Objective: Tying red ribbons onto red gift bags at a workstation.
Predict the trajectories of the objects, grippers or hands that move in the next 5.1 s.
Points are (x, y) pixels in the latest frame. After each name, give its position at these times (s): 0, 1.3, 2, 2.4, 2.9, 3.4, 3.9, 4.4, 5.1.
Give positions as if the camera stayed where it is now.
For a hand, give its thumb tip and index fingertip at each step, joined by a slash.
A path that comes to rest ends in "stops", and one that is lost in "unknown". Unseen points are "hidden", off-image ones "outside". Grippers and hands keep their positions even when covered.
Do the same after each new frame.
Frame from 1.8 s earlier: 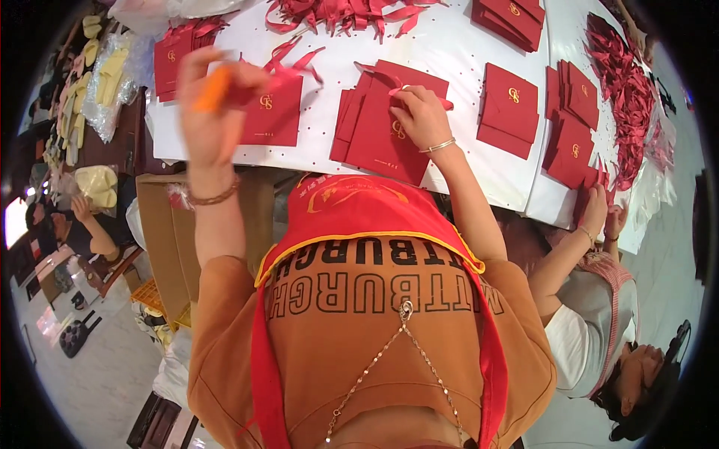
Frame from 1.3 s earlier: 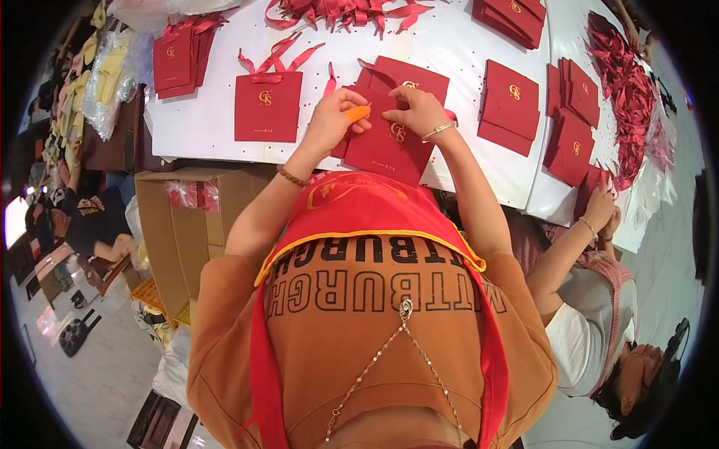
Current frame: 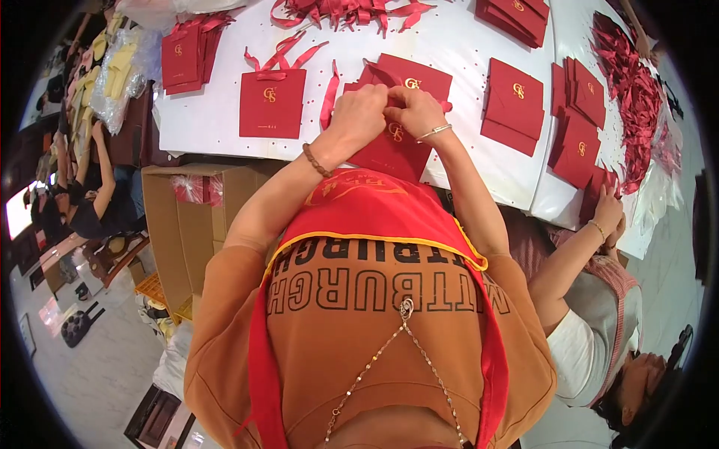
red gift bag with gold logo: (391, 141) (389, 143) (386, 144) (386, 146) (392, 145) (374, 134) stops
red satin ribbon: (329, 103) (336, 94) (348, 127) (354, 130) (353, 118) (350, 109) (354, 111) (335, 116) (332, 115)
left hand: (376, 104)/(377, 100) (374, 113)/(368, 98) (366, 118)/(362, 121) (381, 94)/(384, 98) (335, 69)/(323, 71) (363, 77)/(356, 82) (363, 86)/(356, 88) (384, 110)/(384, 107) (383, 110)/(385, 105)
right hand: (386, 111)/(385, 97) (384, 117)/(383, 101) (376, 131)/(379, 119) (379, 132)/(383, 122) (386, 117)/(391, 107) (363, 108)/(368, 97) (405, 122)/(414, 108) (400, 112)/(402, 99) (397, 116)/(401, 102)

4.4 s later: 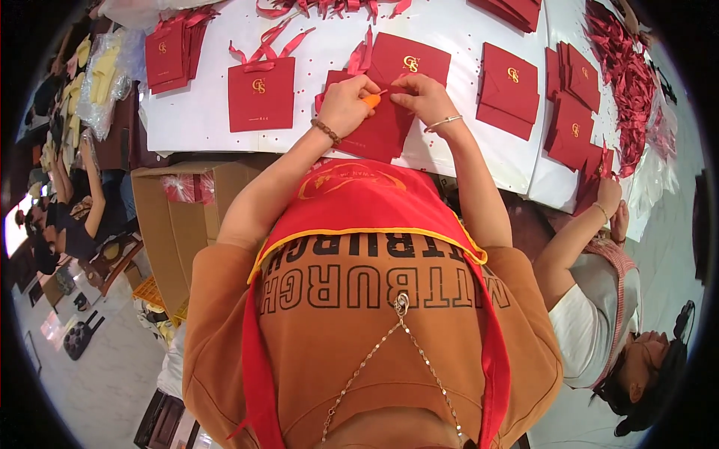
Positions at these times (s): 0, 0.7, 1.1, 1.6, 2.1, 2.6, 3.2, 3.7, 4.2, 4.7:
red gift bag with gold logo: (370, 125) (367, 126) (366, 127) (365, 128) (362, 125) (346, 125) (346, 125) (340, 121) (339, 103) (262, 95)
red satin ribbon: (326, 106) (322, 105) (324, 109) (323, 113) (357, 122) (328, 133) (337, 121) (339, 77) (354, 69) (251, 64)
left hand: (376, 97)/(376, 94) (375, 97)/(377, 92) (380, 99)/(382, 98) (377, 98)/(383, 83) (376, 102)/(375, 94) (372, 96)/(368, 100) (370, 58)/(363, 58) (330, 8)/(334, 15) (320, 83)/(318, 70) (233, 89)/(226, 78)
right hand: (393, 98)/(393, 86) (389, 103)/(392, 89) (390, 105)/(395, 93) (391, 106)/(393, 93) (388, 110)/(388, 97) (378, 114)/(378, 102) (377, 115)/(378, 101) (372, 123)/(375, 86) (370, 79)/(384, 60) (332, 118)/(315, 92)

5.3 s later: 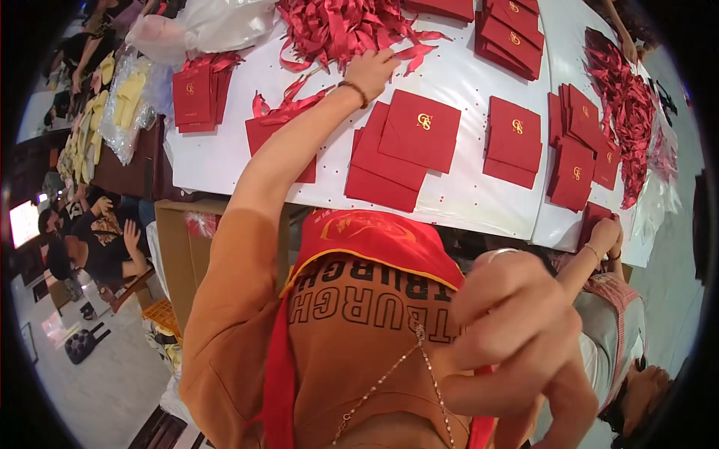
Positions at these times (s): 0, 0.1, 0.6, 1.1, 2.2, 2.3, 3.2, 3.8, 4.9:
red gift bag with gold logo: (420, 130) (420, 130) (420, 130) (420, 130) (387, 176) (387, 176) (389, 177) (386, 179) (384, 180)
red satin ribbon: hidden hidden (339, 40) (348, 93) (340, 134) (339, 134) (337, 134) (331, 137) (348, 161)
left hand: (386, 70)/(394, 64) (386, 70)/(393, 64) (344, 22)/(343, 18) (325, 10)/outside (363, 149)/(364, 145) (364, 150)/(365, 146) (369, 145)/(371, 143) (376, 151)/(378, 145) (369, 137)/(362, 137)
right hand: (510, 443)/outside (522, 436)/outside (578, 426)/(579, 439) (443, 147)/(439, 142) (384, 160)/(392, 137) (384, 159)/(391, 137) (383, 151)/(382, 137) (384, 153)/(380, 140) (378, 159)/(383, 147)

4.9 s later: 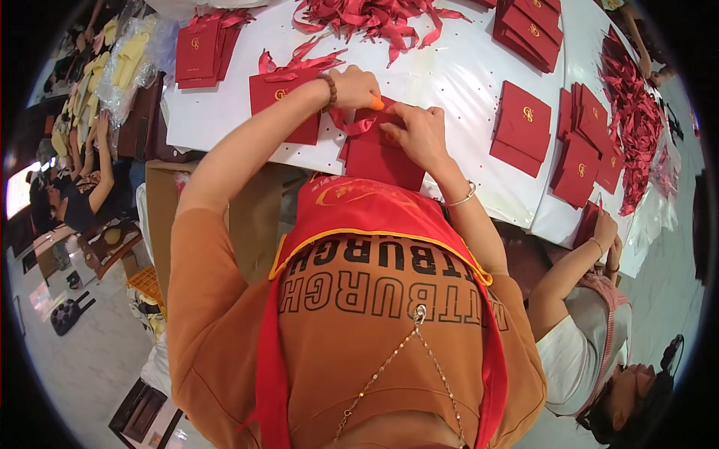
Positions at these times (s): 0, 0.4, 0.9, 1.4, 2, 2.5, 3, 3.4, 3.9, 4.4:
red satin ribbon: (352, 127) (360, 127) (360, 121) (362, 123) (335, 113) (344, 102) (371, 105) (382, 105) (344, 130) (344, 132)
left hand: (377, 104)/(368, 105) (391, 98)/(385, 101) (362, 96)/(346, 85) (355, 114)/(343, 132) (292, 122)/(299, 105) (300, 59)/(318, 51) (369, 109)/(368, 108) (385, 112)/(386, 105) (399, 127)/(399, 125) (399, 132)/(401, 124)
right hand: (385, 126)/(391, 115) (382, 134)/(386, 124) (392, 124)/(397, 115) (392, 123)/(397, 112) (394, 122)/(399, 112) (392, 122)/(397, 112) (396, 126)/(401, 115) (409, 127)/(413, 119) stops

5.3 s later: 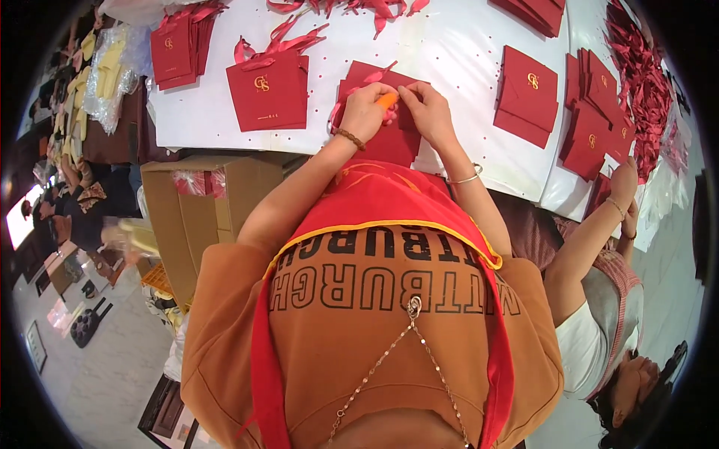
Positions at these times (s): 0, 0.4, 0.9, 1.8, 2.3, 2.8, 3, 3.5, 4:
red satin ribbon: (336, 113) (327, 115) (330, 114) (327, 114) (358, 146) (346, 150) (345, 151) (350, 143) (343, 144)
left hand: (392, 99)/(396, 96) (383, 102)/(384, 97) (387, 99)/(385, 99) (390, 99)/(387, 96) (389, 89)/(390, 88) (386, 95)/(381, 102) (388, 97)/(381, 103) (389, 98)/(381, 103) (390, 92)/(384, 94)
right hand: (403, 89)/(405, 94) (400, 98)/(403, 91) (402, 103)/(401, 94) (402, 104)/(399, 91) (401, 110)/(408, 96) (394, 114)/(401, 99) (386, 116)/(400, 100) (389, 110)/(401, 100) (392, 111)/(397, 104)

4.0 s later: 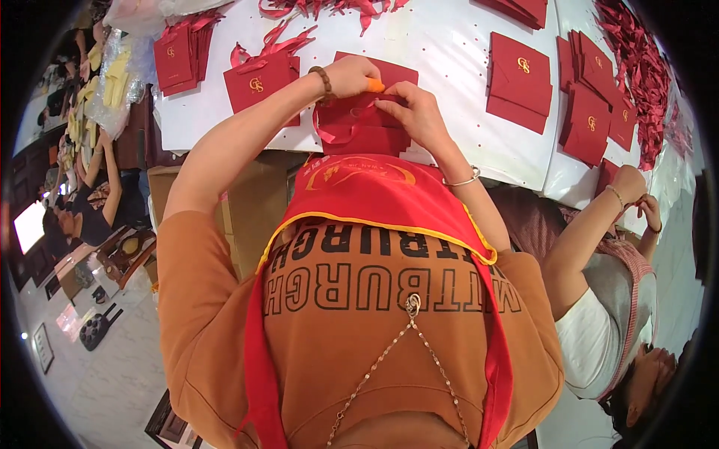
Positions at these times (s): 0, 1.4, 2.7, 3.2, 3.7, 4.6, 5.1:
red gift bag with gold logo: (357, 120) (357, 122) (378, 113) (381, 113) (381, 113) (377, 119) (378, 120)
red satin ribbon: (336, 139) (351, 128) (399, 57) (403, 57) (403, 57) (386, 56) (385, 55)
red satin ribbon: hidden hidden outside (366, 70) (333, 110) (331, 134) (330, 138)
left hand: (379, 86)/(374, 88) (382, 47)/(377, 56) (371, 14)/(375, 7) (348, 89)/(350, 84) (339, 72)/(345, 71) (350, 88)/(352, 84) (349, 85)/(350, 80)
right hand: (381, 103)/(386, 96) (377, 114)/(380, 86) (405, 90)/(416, 77) (381, 53)/(365, 58) (337, 85)/(328, 97) (365, 97)/(373, 76) (365, 96)/(368, 75)

